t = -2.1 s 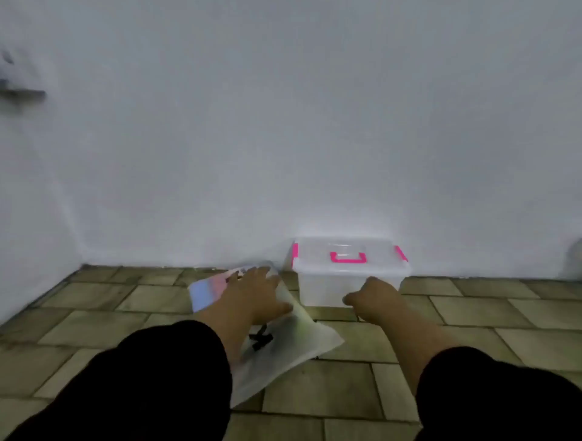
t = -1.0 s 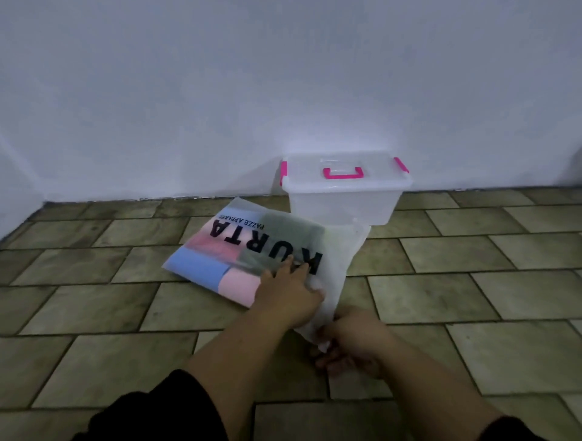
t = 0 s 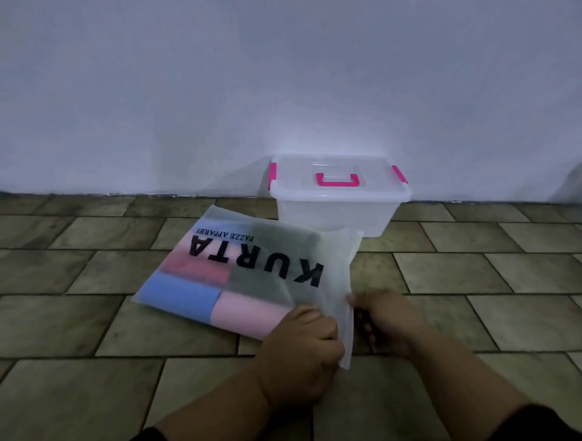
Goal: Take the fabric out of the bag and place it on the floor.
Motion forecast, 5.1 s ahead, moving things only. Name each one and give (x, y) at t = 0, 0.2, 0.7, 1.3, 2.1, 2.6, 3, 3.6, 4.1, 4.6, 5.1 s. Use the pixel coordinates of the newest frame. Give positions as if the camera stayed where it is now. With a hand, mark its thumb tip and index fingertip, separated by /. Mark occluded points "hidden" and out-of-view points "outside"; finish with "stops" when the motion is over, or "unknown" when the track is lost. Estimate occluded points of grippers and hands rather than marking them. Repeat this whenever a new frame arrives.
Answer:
translucent KURTA zip bag: (255, 277) (253, 280) (259, 277) (267, 274) (248, 288) (229, 290) (238, 291) (229, 294) (225, 292) (230, 292) (226, 291)
dark green fabric roll: hidden hidden hidden (298, 255) (298, 255) (297, 254) (388, 240) (317, 240) stops
lime yellow fabric roll: hidden hidden hidden (320, 238) (320, 238) (320, 238) (320, 238) (320, 238) (292, 243) (388, 233) (351, 226)
left hand: (337, 354)/(328, 362) (341, 361)/(335, 360) (373, 308)/(372, 261) (254, 243)/(294, 216) (269, 257)/(279, 222) (282, 272)/(276, 229) (281, 275)/(275, 237) (268, 282)/(261, 241) (274, 272)/(273, 242) (273, 274)/(268, 239) (272, 287)/(264, 243)
right hand: (349, 297)/(354, 314) (349, 240)/(354, 247) (375, 234)/(370, 244) (302, 309)/(297, 268) (333, 310)/(327, 306) (291, 267)/(296, 239) (400, 260)/(415, 251) (298, 276)/(290, 262) (289, 256)/(298, 242) (400, 257)/(412, 244) (330, 260)/(336, 244)

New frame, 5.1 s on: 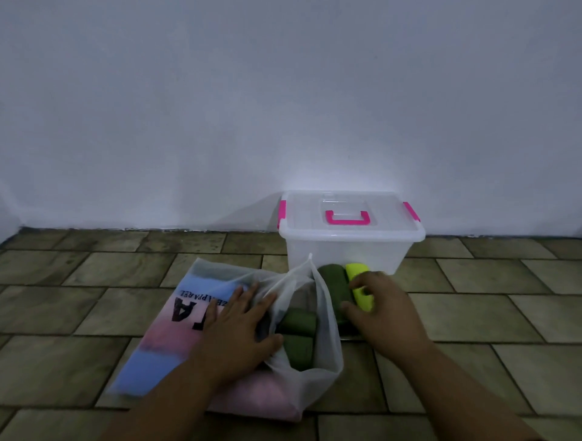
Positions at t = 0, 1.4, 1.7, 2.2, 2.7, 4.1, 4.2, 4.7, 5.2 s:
translucent KURTA zip bag: (232, 336) (231, 338) (226, 337) (231, 338) (228, 340) (221, 364) (220, 362) (220, 350) (226, 353)
lime yellow fabric roll: (360, 285) (336, 308) stops
dark green fabric roll: (298, 351) (298, 351) (292, 350) (386, 298) (391, 295) (395, 305) stops
light pink fabric roll: (255, 395) (255, 395) (255, 395) (255, 395) (255, 395) (255, 395) outside (273, 432) (369, 390)
left hand: (280, 334)/(272, 284) (281, 345)/(272, 286) (277, 344)/(268, 287) (279, 344)/(265, 287) (282, 346)/(266, 287) (258, 438)/(241, 345) (261, 425)/(244, 333) (285, 395)/(248, 314) (279, 398)/(246, 323)
right hand: (341, 305)/(347, 288) (326, 313)/(333, 300) (287, 358)/(279, 324) (409, 309)/(410, 289) (386, 314)/(397, 300) outside/(268, 398) outside/(267, 387) (272, 411)/(277, 382) (396, 383)/(407, 371)

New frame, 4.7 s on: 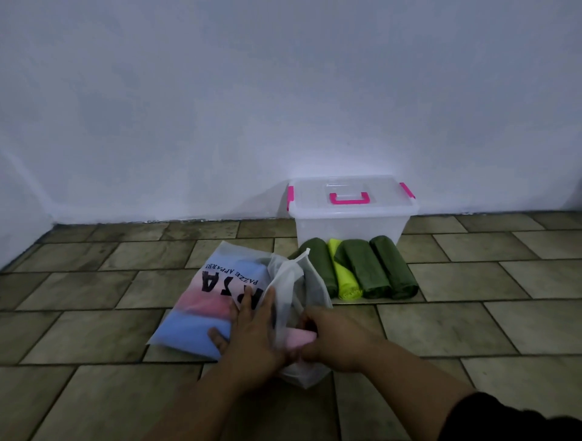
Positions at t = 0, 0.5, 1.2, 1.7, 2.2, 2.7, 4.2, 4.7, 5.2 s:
translucent KURTA zip bag: (246, 309) (251, 311) (254, 309) (253, 308) (260, 315) (258, 311) (222, 304) (226, 303) (226, 309)
light pink fabric roll: (299, 339) (372, 320) (359, 322) (429, 274) (416, 268) stops
light pink fabric roll: (221, 285) (221, 285) (221, 285) (221, 285) (221, 285) (221, 285) (284, 305) (301, 308) (395, 322)
left hand: (303, 345)/(267, 281) (298, 349)/(266, 286) (299, 349)/(266, 288) (301, 348)/(267, 288) (258, 272)/(228, 250) (200, 272)/(202, 280) (275, 299)/(265, 261) (269, 302)/(257, 267) (276, 303)/(263, 268)
right hand: (293, 355)/(296, 334) (397, 330)/(405, 317) (362, 366)/(350, 334) (430, 291)/(428, 274) (361, 306)/(367, 278) (315, 343)/(324, 302) (294, 324)/(286, 294) (309, 328)/(307, 308) (407, 338)/(421, 311)

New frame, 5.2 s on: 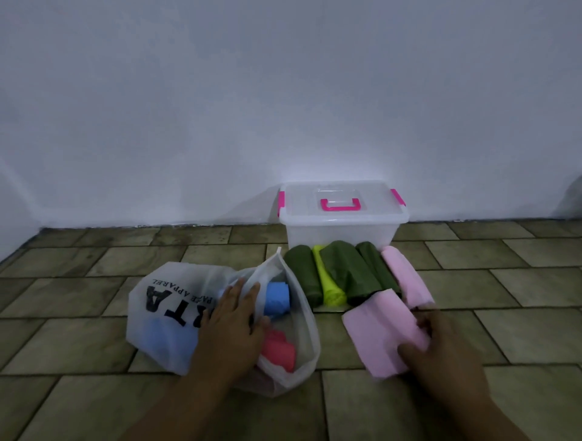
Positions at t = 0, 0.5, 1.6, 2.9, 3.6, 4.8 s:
translucent KURTA zip bag: (214, 318) (208, 319) (210, 316) (204, 321) (234, 317) (193, 318)
light pink fabric roll: (386, 332) (400, 325) stops
red fabric roll: (278, 349) (276, 351) (364, 334) stops
blue fabric roll: (275, 298) (275, 298) (270, 301) (362, 262) stops
blue fabric roll: (168, 344) (168, 344) (168, 344) (168, 344) (168, 344) (272, 353)
left hand: (266, 312)/(253, 275) (263, 319)/(249, 279) (263, 317)/(251, 278) (258, 328)/(248, 280) (186, 235)/(191, 232) (253, 322)/(243, 287)
right hand: (398, 347)/(412, 320) (274, 356)/(264, 334) (274, 311)/(265, 288) (272, 330)/(266, 320) (289, 379)/(297, 323) (274, 366)/(263, 335)

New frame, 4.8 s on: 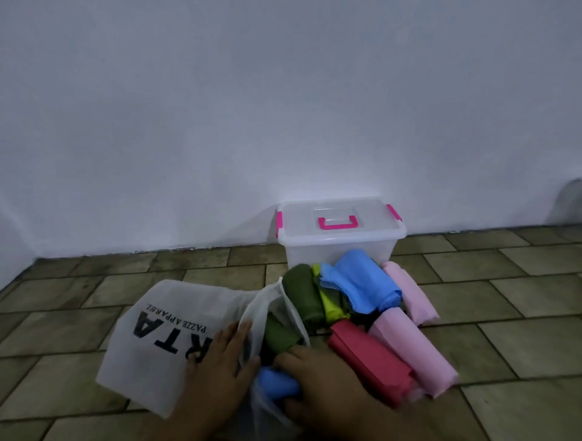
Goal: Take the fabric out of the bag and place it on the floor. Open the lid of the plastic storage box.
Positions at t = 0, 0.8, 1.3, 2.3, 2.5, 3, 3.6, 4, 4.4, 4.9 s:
translucent KURTA zip bag: (195, 350) (205, 349) (201, 350) (202, 353) (202, 351) (180, 305) (187, 287) stops
clear box lid with pink handle: (339, 220) (339, 220) (339, 220) (339, 220) (339, 220) (339, 220) (339, 220) (339, 220) (339, 220) (321, 223)
dark green fabric roll: (304, 294) (304, 294) (304, 294) (304, 294) (304, 294) (304, 294) (304, 294) (272, 281) (265, 298) (265, 298)
light pink fabric roll: (412, 294) (412, 294) (412, 294) (412, 294) (412, 294) (412, 294) (412, 294) (372, 278) (379, 307) (379, 307)
blue fabric roll: (277, 383) (385, 268) (384, 271) (384, 271) (384, 271) (384, 271) (384, 270) (347, 279) (349, 285) (349, 285)
loose dark green fabric roll: (282, 336) (336, 331) (339, 318) (324, 290) (341, 293) (341, 293) (341, 293) (310, 297) (303, 295) (303, 295)
left hand: (256, 348)/(244, 313) (270, 354)/(254, 318) (270, 355)/(252, 318) (268, 357)/(241, 320) (260, 390)/(231, 337) (249, 276)/(212, 272) (282, 236)/(286, 241) (301, 296)/(281, 269) (278, 262)/(265, 243) (273, 217)/(264, 229)
right hand: (280, 395)/(267, 362) (391, 283)/(402, 279) (288, 382)/(298, 349) (331, 284)/(334, 276) (378, 281)/(385, 259) (389, 321)/(402, 280) (401, 268)/(397, 261) (357, 287)/(366, 268) (374, 272)/(376, 269) (372, 214)/(378, 216)

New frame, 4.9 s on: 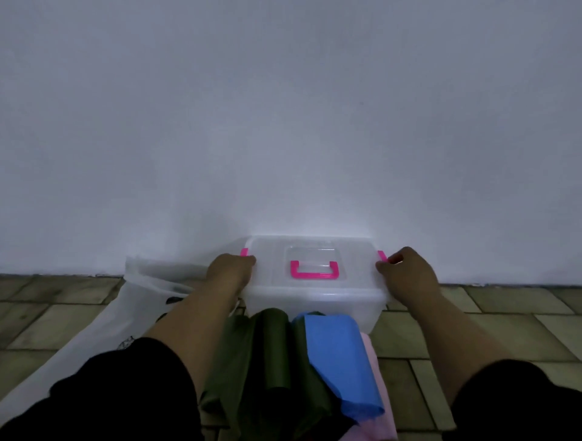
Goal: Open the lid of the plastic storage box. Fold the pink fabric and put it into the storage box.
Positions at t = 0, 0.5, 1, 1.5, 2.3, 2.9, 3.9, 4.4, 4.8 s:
clear box lid with pink handle: (315, 266) (313, 267) (313, 234) (463, 345) (436, 355) stops
left hand: (256, 254)/(244, 267) (243, 268)/(246, 276) (238, 273)/(244, 284) (258, 278)/(226, 251) (274, 324)/(249, 277) outside outside outside outside/(200, 426)
right hand: (379, 261)/(387, 265) (378, 258)/(382, 247) (354, 258)/(353, 244) (441, 371)/(451, 363) (410, 407)/(411, 375) outside outside outside outside

